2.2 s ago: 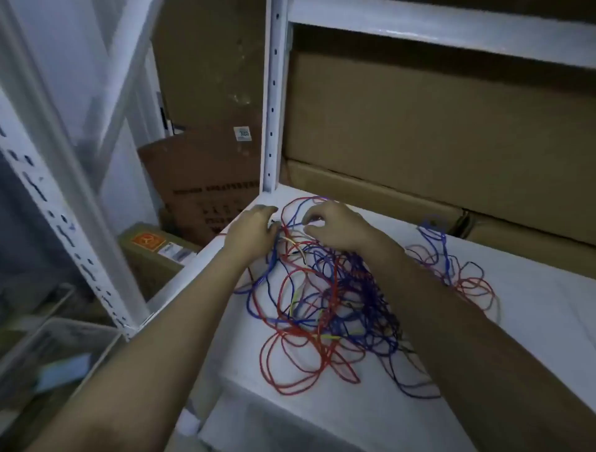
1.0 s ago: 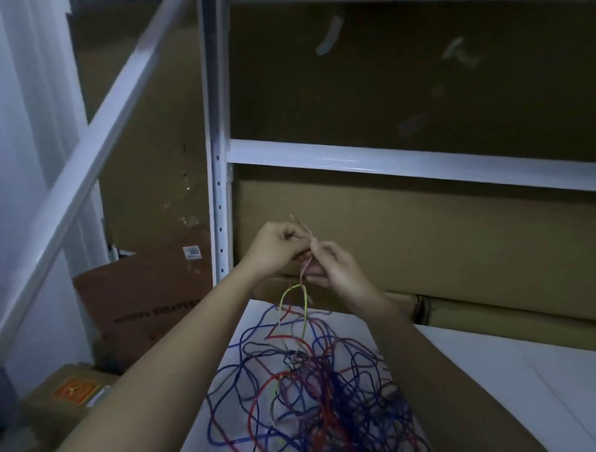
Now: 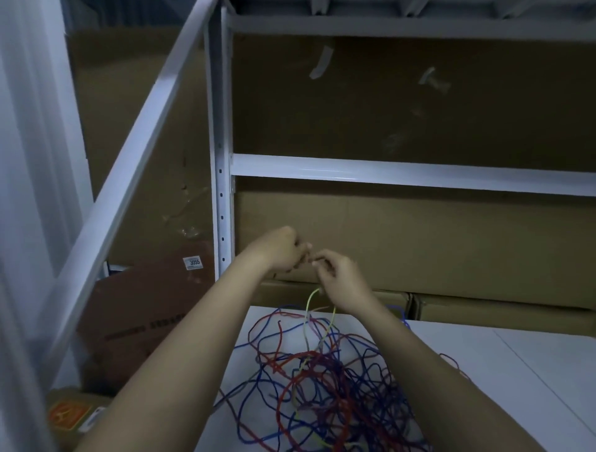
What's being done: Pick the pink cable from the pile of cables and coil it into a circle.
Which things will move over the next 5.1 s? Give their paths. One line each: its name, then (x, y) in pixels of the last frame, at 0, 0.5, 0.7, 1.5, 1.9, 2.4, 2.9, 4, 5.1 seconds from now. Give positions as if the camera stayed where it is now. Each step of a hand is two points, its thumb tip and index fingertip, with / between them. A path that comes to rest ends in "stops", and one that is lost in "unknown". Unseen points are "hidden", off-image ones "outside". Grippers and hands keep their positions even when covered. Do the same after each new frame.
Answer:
pink cable: (311, 260) (295, 270) (298, 265) (326, 195) (290, 265) (301, 275) (288, 300) (293, 288) (307, 300)
left hand: (313, 242)/(303, 259) (272, 235)/(284, 248) (268, 227)/(283, 240) (270, 181)/(290, 175) (251, 220)/(276, 225) (267, 233)/(284, 228) (275, 244)/(285, 241) (258, 266)/(274, 273) (293, 298)/(301, 323)
right hand: (315, 261)/(307, 264) (318, 291)/(311, 282) (335, 301)/(327, 298) (352, 191)/(350, 201) (323, 294)/(315, 302) (335, 308)/(329, 318) (315, 325)/(313, 339) (304, 300)/(288, 304) (319, 301)/(306, 306)

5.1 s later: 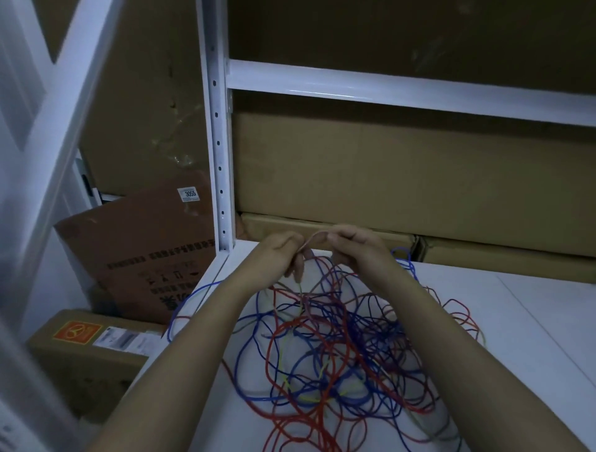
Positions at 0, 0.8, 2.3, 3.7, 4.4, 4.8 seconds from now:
pink cable: (315, 235) (312, 145) (340, 88) (329, 179) (329, 178) (320, 156)
left hand: (298, 233)/(306, 259) (287, 168)/(293, 197) (369, 145)/(358, 157) (332, 183)/(328, 187) (327, 150)/(322, 176) (302, 108)/(313, 136)
right hand: (328, 237)/(314, 241) (333, 180)/(331, 186) (380, 91)/(381, 97) (330, 219)/(325, 218) (366, 227)/(356, 213) (378, 243)/(368, 250)

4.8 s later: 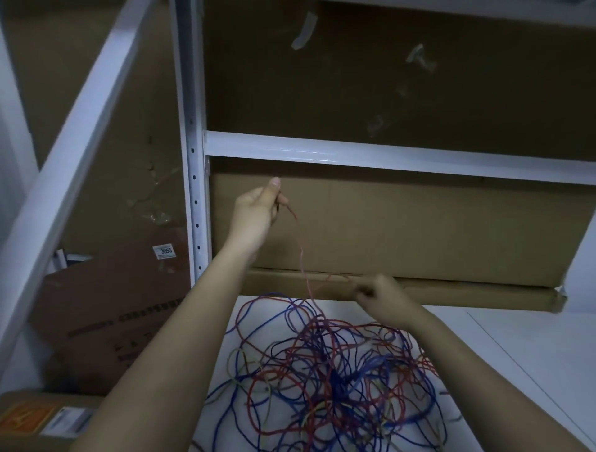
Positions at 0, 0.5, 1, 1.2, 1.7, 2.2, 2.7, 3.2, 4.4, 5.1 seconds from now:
pink cable: (293, 216) (292, 194) (267, 249) (289, 254) (305, 249) (294, 244) (283, 239) (303, 284) (290, 251) (262, 250)
left hand: (275, 178)/(286, 202) (263, 182)/(280, 210) (263, 221)/(281, 221) (295, 253)/(295, 268) (301, 232)/(297, 261) (286, 221)/(291, 259) (272, 225)/(288, 244) (320, 280)/(301, 297) (321, 256)/(307, 270) (283, 252)/(262, 262)
right hand: (353, 293)/(344, 300) (336, 229)/(326, 231) (295, 294)/(290, 304) (306, 294)/(301, 300) (333, 292)/(330, 294) (346, 210)/(337, 216) (321, 261)/(317, 265) (316, 307)/(318, 291) (315, 216)/(314, 217) (351, 209)/(356, 212)

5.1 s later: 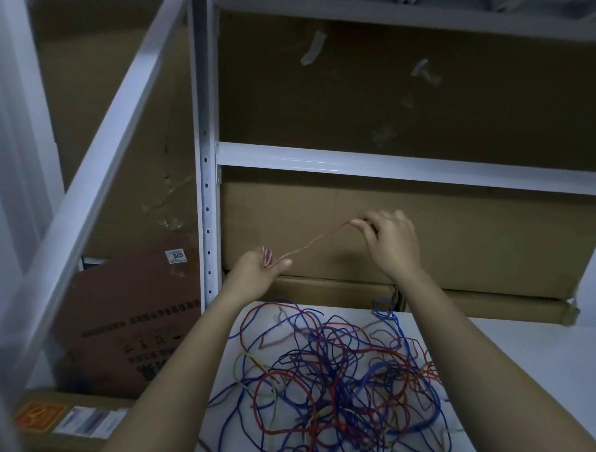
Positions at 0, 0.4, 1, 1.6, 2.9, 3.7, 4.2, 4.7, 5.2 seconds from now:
pink cable: (269, 256) (297, 260) (300, 272) (273, 235) (287, 288) (281, 274) (281, 297) (285, 256) (281, 270)
left hand: (290, 258)/(269, 268) (288, 230)/(289, 259) (317, 273)/(305, 288) (286, 225)/(280, 245) (294, 260)/(302, 288) (291, 276)/(298, 285) (295, 287)/(282, 311) (306, 255)/(286, 272) (286, 247)/(304, 252)
right hand: (356, 217)/(361, 221) (327, 236)/(334, 243) (321, 279)/(327, 277) (347, 224)/(351, 243) (325, 220)/(321, 217) (288, 318)/(291, 321) (336, 292)/(335, 296) (356, 187)/(351, 183) (313, 310)/(312, 314)

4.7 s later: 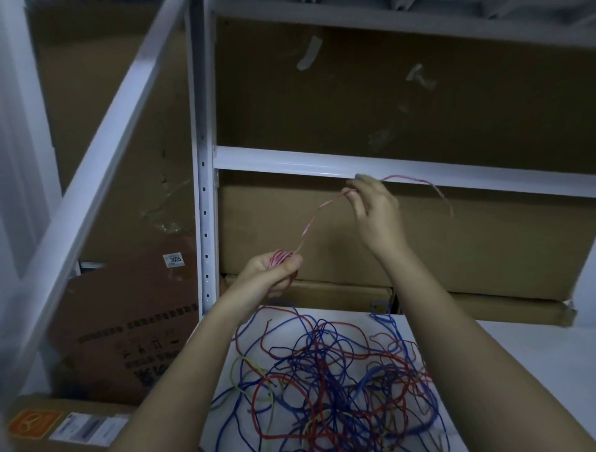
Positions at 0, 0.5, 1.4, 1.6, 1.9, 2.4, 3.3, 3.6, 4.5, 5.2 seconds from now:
pink cable: (281, 259) (278, 273) (308, 294) (296, 276) (287, 271) (276, 289) (288, 292) (301, 301) (295, 284) (288, 295)
left hand: (302, 257)/(283, 275) (283, 250)/(300, 255) (311, 268)/(308, 309) (290, 253)/(298, 289) (278, 255)/(302, 260) (292, 297)/(284, 306) (269, 260)/(279, 304) (297, 277)/(298, 300) (280, 256)/(292, 282) (278, 271)/(290, 285)
right hand: (352, 191)/(347, 186) (310, 312)/(310, 317) (336, 273)/(323, 279) (328, 286)/(314, 289) (320, 301)/(310, 317) (296, 330)/(304, 337) (286, 297)/(279, 289) (301, 289)/(290, 291) (298, 279)/(300, 293) (296, 277)/(282, 280)

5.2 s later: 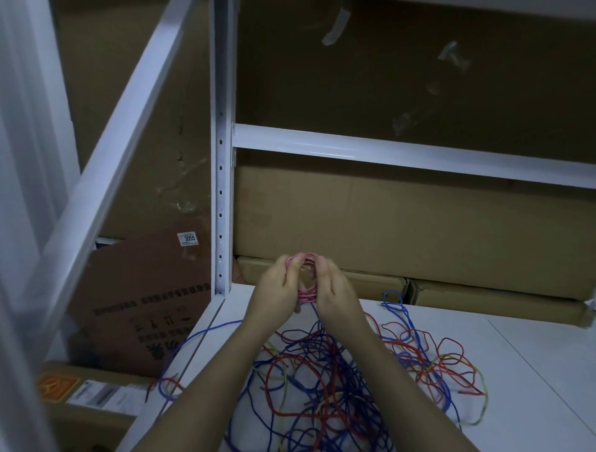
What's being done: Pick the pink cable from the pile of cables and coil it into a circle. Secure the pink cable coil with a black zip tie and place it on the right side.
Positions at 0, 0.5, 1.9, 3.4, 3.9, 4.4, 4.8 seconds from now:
pink cable: (306, 277) (362, 296) outside outside outside outside outside
left hand: (297, 252)/(309, 267) (361, 275)/(361, 282) outside outside outside outside outside
right hand: (317, 258)/(300, 261) (359, 301)/(351, 284) outside outside outside outside outside

